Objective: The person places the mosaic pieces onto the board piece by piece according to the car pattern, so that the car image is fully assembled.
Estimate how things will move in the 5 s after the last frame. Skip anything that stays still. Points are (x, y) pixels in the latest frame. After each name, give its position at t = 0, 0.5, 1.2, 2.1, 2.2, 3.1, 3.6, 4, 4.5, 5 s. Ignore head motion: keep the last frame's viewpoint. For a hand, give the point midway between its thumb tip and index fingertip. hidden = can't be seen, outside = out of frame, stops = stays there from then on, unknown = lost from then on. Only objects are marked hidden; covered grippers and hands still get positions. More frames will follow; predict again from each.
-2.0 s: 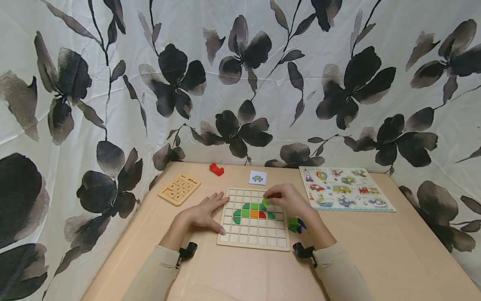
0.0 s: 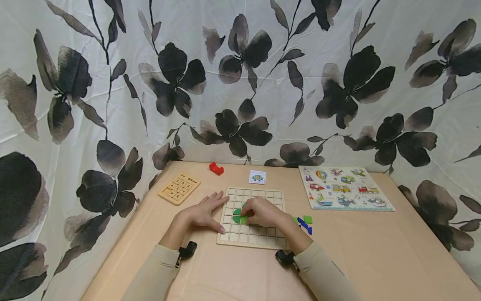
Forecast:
light green square tile: (295, 220) (295, 220) (295, 220) (295, 220) (295, 220) (293, 220) (293, 219) (292, 214) stops
right hand: (241, 221) (240, 222) (248, 212) (281, 203) (284, 204) (292, 221) (292, 221) (290, 217) (290, 216) (289, 212)

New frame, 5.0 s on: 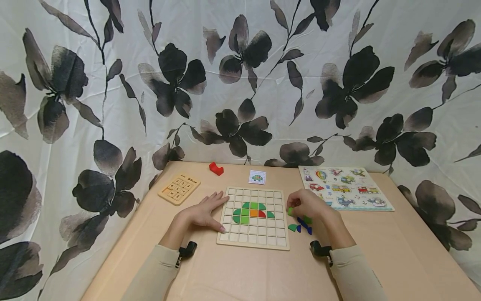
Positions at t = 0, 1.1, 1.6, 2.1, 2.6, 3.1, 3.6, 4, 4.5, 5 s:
light green square tile: (290, 212) (271, 202) (260, 208) (256, 214) (255, 218) stops
right hand: (289, 213) (269, 200) (258, 206) (253, 211) (251, 216) (250, 220) (250, 220) (251, 221) (252, 223) (261, 214)

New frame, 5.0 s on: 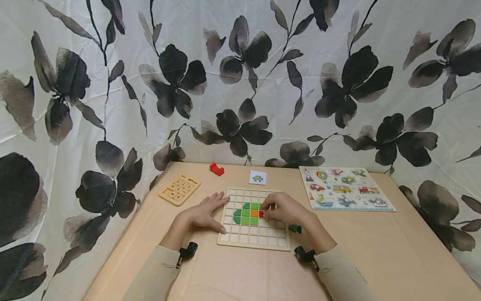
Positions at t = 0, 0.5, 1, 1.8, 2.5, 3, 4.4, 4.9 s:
light green square tile: (309, 220) (309, 220) (309, 220) (308, 219) (307, 219) (307, 218) (283, 200) (272, 199)
right hand: (261, 215) (284, 209) (295, 212) (305, 221) (306, 222) (305, 221) (280, 198) (270, 197)

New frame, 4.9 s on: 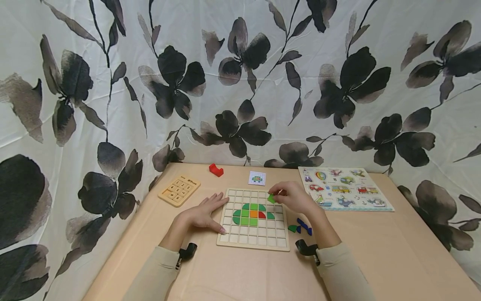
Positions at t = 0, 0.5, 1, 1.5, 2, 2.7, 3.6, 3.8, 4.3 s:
light green square tile: (271, 199) (269, 207) (266, 215) (264, 218) (262, 221) stops
right hand: (270, 197) (267, 204) (263, 214) (260, 217) (259, 220) (259, 224) (277, 215) (285, 216) (291, 222)

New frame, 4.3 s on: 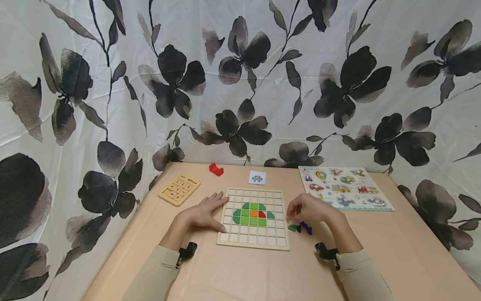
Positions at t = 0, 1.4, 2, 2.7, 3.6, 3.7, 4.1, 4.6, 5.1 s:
dark green quarter-circle tile: (292, 227) (292, 225) (292, 223) (282, 215) (272, 220) stops
right hand: (291, 222) (292, 227) (291, 226) (281, 216) (271, 221) stops

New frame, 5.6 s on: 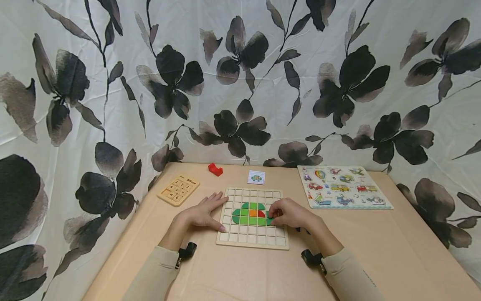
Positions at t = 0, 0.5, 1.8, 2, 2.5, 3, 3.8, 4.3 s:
small blue mosaic piece: (298, 220) (298, 220) (298, 220) (298, 220) (298, 219) (298, 219) (291, 211) (279, 207)
right hand: (269, 223) (270, 219) (296, 218) (297, 219) (297, 220) (297, 220) (291, 212) (278, 207)

